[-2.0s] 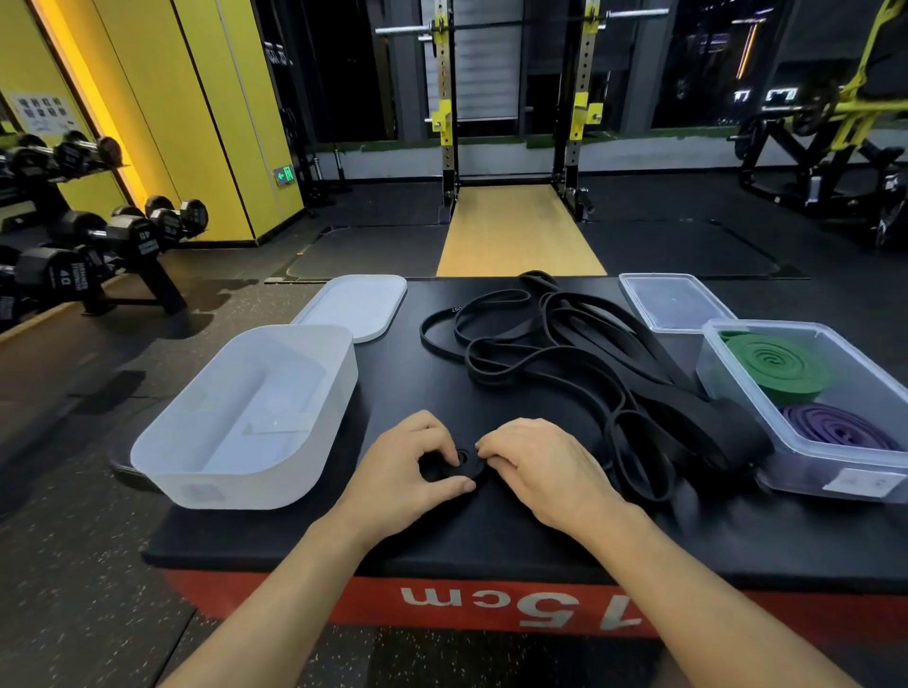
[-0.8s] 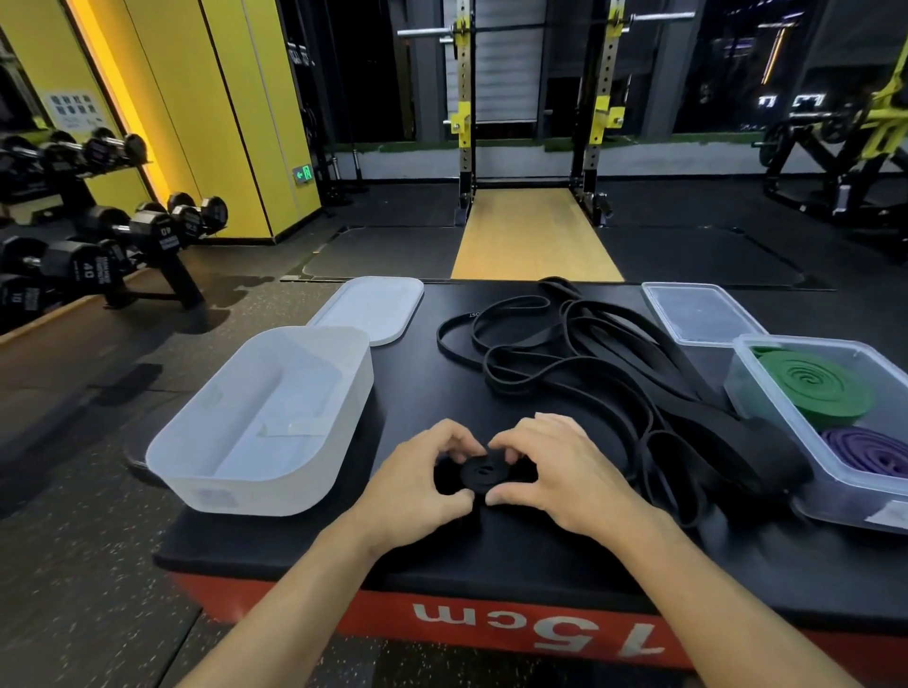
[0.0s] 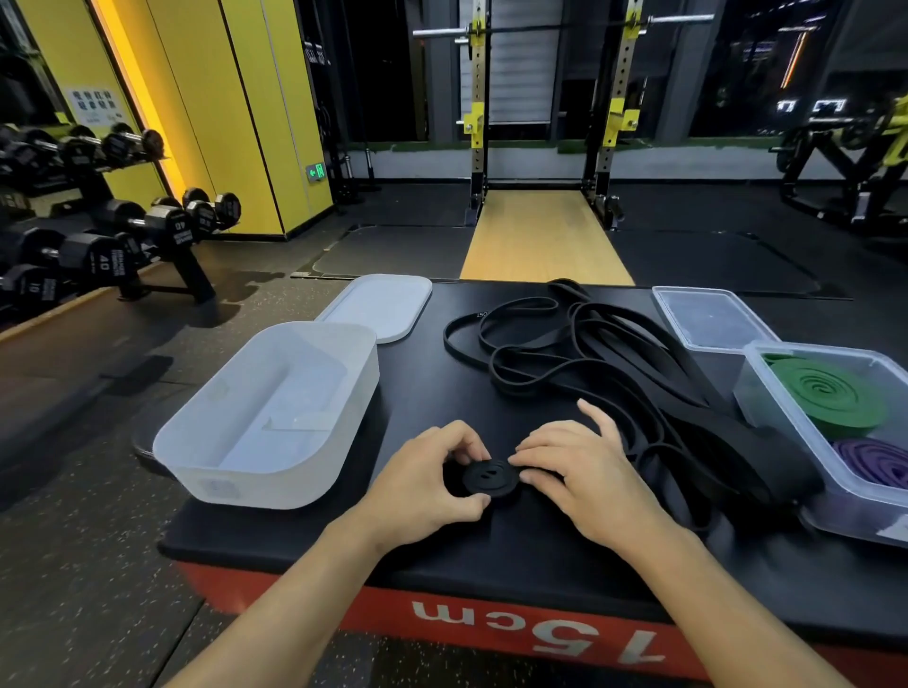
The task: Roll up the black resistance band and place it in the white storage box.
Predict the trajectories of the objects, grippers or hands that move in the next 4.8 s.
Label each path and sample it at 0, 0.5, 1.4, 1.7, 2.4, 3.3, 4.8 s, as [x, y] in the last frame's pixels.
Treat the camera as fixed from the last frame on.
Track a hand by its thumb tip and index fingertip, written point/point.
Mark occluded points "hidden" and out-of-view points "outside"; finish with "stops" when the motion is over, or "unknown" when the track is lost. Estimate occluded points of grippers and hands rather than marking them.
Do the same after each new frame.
left hand: [487, 501]/[480, 469] [471, 488]/[495, 477] [499, 499]/[494, 471] [496, 496]/[499, 477] [510, 515]/[489, 490] [515, 503]/[487, 490] [498, 509]/[491, 493]
right hand: [522, 473]/[509, 459] [513, 488]/[502, 467] [507, 491]/[520, 470] [506, 497]/[511, 467] [508, 497]/[507, 462] [534, 486]/[518, 479] [556, 481]/[552, 474]

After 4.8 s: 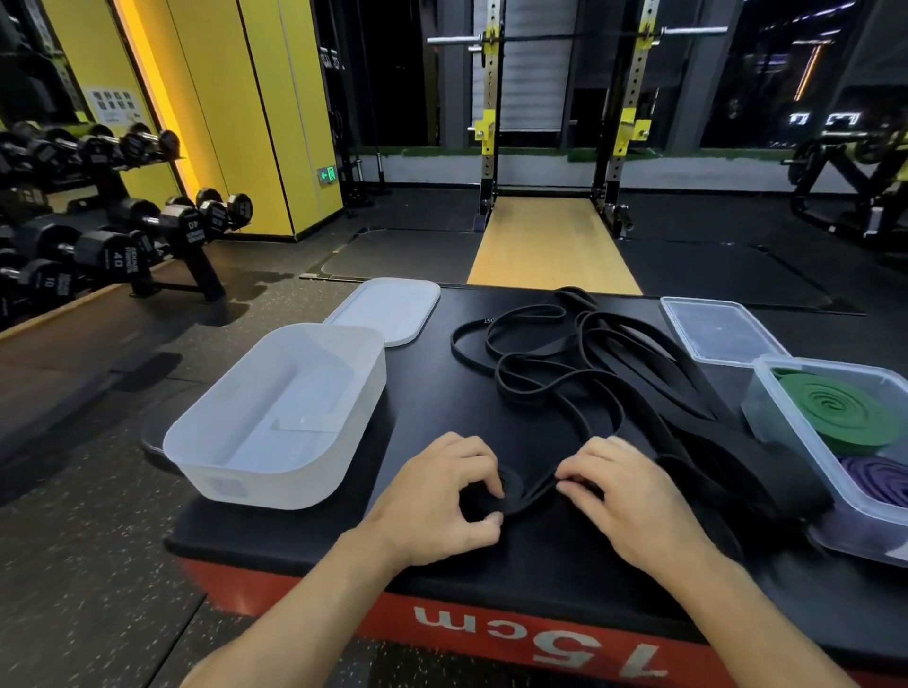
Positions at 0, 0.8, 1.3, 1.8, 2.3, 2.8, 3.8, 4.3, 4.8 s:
left hand: [503, 516]/[495, 499] [523, 522]/[496, 498] [517, 517]/[498, 500] [503, 520]/[500, 503] [470, 487]/[486, 492] [473, 501]/[488, 491] [508, 480]/[512, 455] [491, 482]/[515, 441] [509, 478]/[496, 454]
right hand: [561, 490]/[557, 482] [573, 475]/[581, 482] [531, 460]/[519, 455] [537, 492]/[508, 482] [521, 509]/[514, 498] [539, 500]/[523, 478] [536, 493]/[524, 461] [516, 515]/[517, 454] [515, 521]/[523, 478]

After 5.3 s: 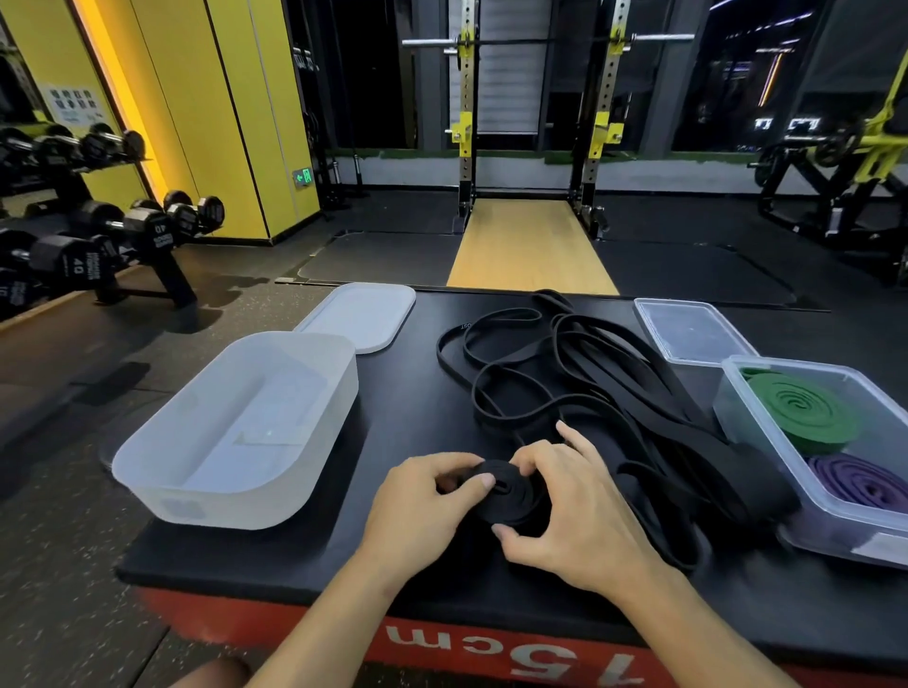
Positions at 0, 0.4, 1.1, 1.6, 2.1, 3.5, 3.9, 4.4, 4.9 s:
thin black resistance band: [502, 492] [480, 492] [465, 495] [464, 501] [472, 502] [473, 511] [479, 510] stops
left hand: [488, 474]/[493, 462] [469, 490]/[475, 464] [453, 493]/[460, 466] [446, 490]/[465, 483] [492, 512]/[492, 481] [461, 542]/[493, 490] [460, 544]/[501, 481] [466, 542]/[505, 499] [467, 543]/[504, 498]
right hand: [494, 527]/[520, 480] [487, 528]/[504, 485] [495, 520]/[498, 513] [491, 524]/[500, 523] [491, 525]/[501, 522] [507, 510]/[501, 479] [517, 495]/[513, 481] [548, 463]/[552, 468] [561, 444]/[560, 432]

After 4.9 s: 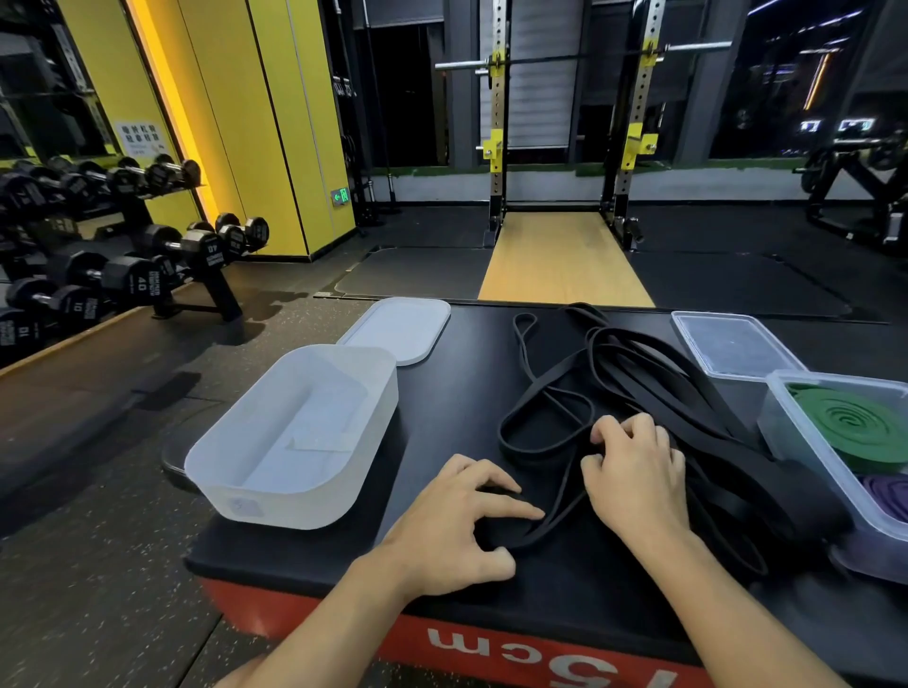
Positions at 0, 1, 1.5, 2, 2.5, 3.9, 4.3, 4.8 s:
left hand: [505, 551]/[542, 509] [508, 550]/[544, 509] [508, 550]/[542, 510] [507, 551]/[540, 511] [507, 550]/[540, 511] [510, 551]/[543, 511] [511, 551]/[542, 510] [508, 552]/[521, 480]
right hand: [598, 457]/[596, 446] [582, 421]/[583, 356] [630, 425]/[634, 397] [605, 428]/[615, 424] [604, 431]/[599, 431] [561, 427]/[571, 415] [555, 550]/[535, 517] [543, 509]/[517, 475]

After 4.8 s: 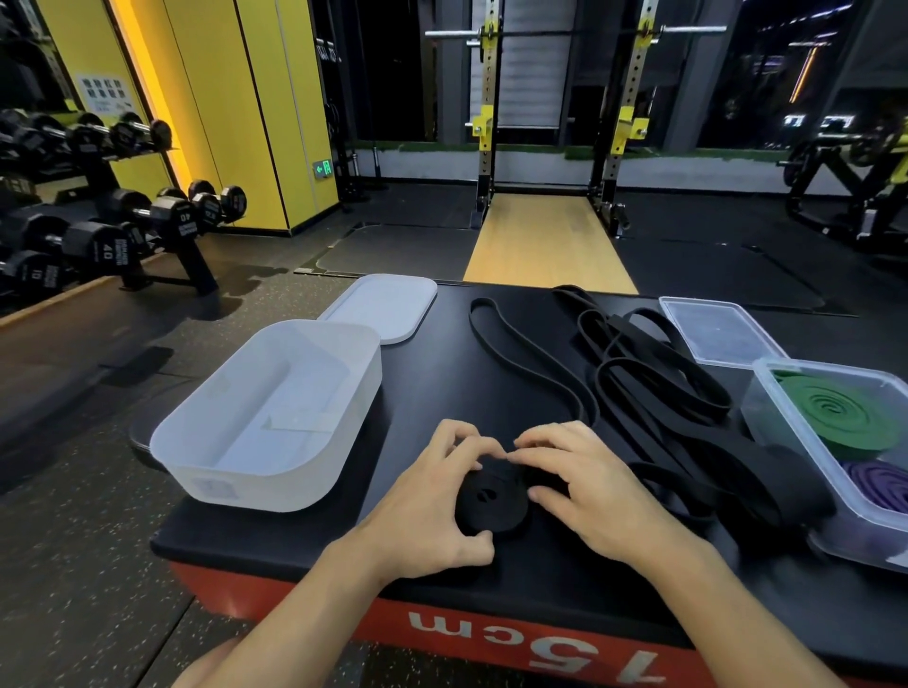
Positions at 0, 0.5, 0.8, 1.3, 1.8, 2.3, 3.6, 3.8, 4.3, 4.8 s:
thin black resistance band: [494, 498] [495, 483] [497, 481] [502, 488] stops
left hand: [494, 535]/[509, 462] [479, 505]/[478, 457] [480, 505]/[494, 458] [479, 501]/[504, 474] [514, 518]/[514, 479] [502, 505]/[517, 484] [509, 492]/[509, 494] [503, 484]/[508, 495] [518, 526]/[510, 494] [460, 503]/[513, 487]
right hand: [529, 491]/[504, 457] [529, 507]/[510, 487] [514, 512]/[513, 431] [506, 520]/[511, 478] [514, 517]/[511, 463] [520, 523]/[500, 439] [558, 476]/[553, 473] [579, 466]/[576, 461] [523, 455]/[497, 446] [539, 484]/[517, 464]

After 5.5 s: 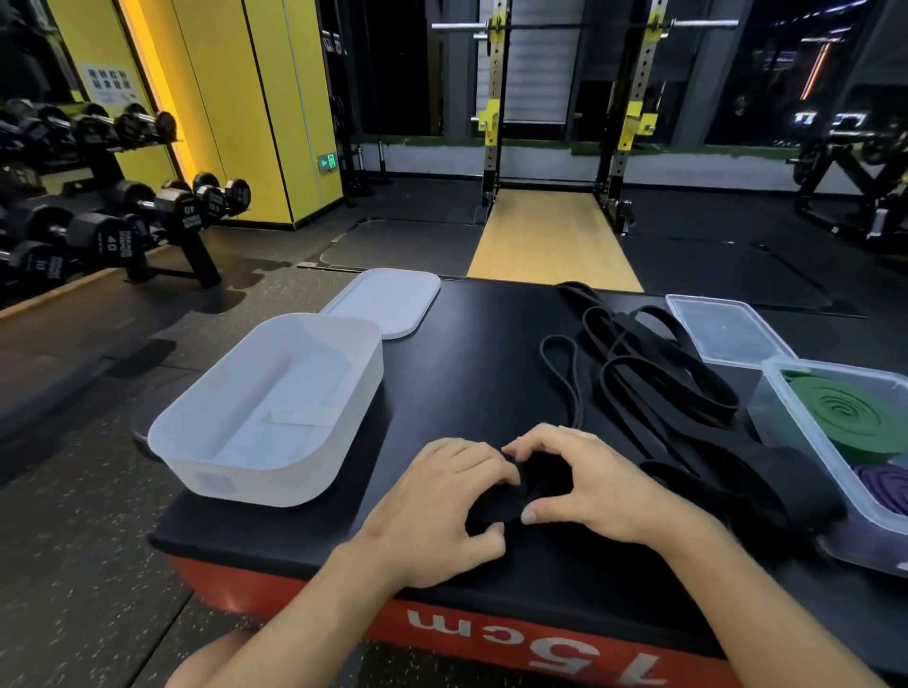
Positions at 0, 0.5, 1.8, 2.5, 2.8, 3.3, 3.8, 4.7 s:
thin black resistance band: [511, 492] [502, 480] [508, 479] [509, 478] [497, 476] [501, 479] [508, 477] [493, 480]
left hand: [503, 523]/[516, 485] [471, 507]/[499, 480] [493, 483]/[506, 475] [485, 491]/[505, 485] [493, 484]/[492, 486] [483, 480]/[489, 487] [483, 492]/[486, 486] [488, 475]/[492, 438]
right hand: [520, 515]/[510, 464] [478, 519]/[479, 429] [518, 506]/[503, 432] [515, 514]/[488, 421] [463, 511]/[491, 429] [525, 501]/[511, 446] [539, 492]/[505, 425] [463, 523]/[489, 449]

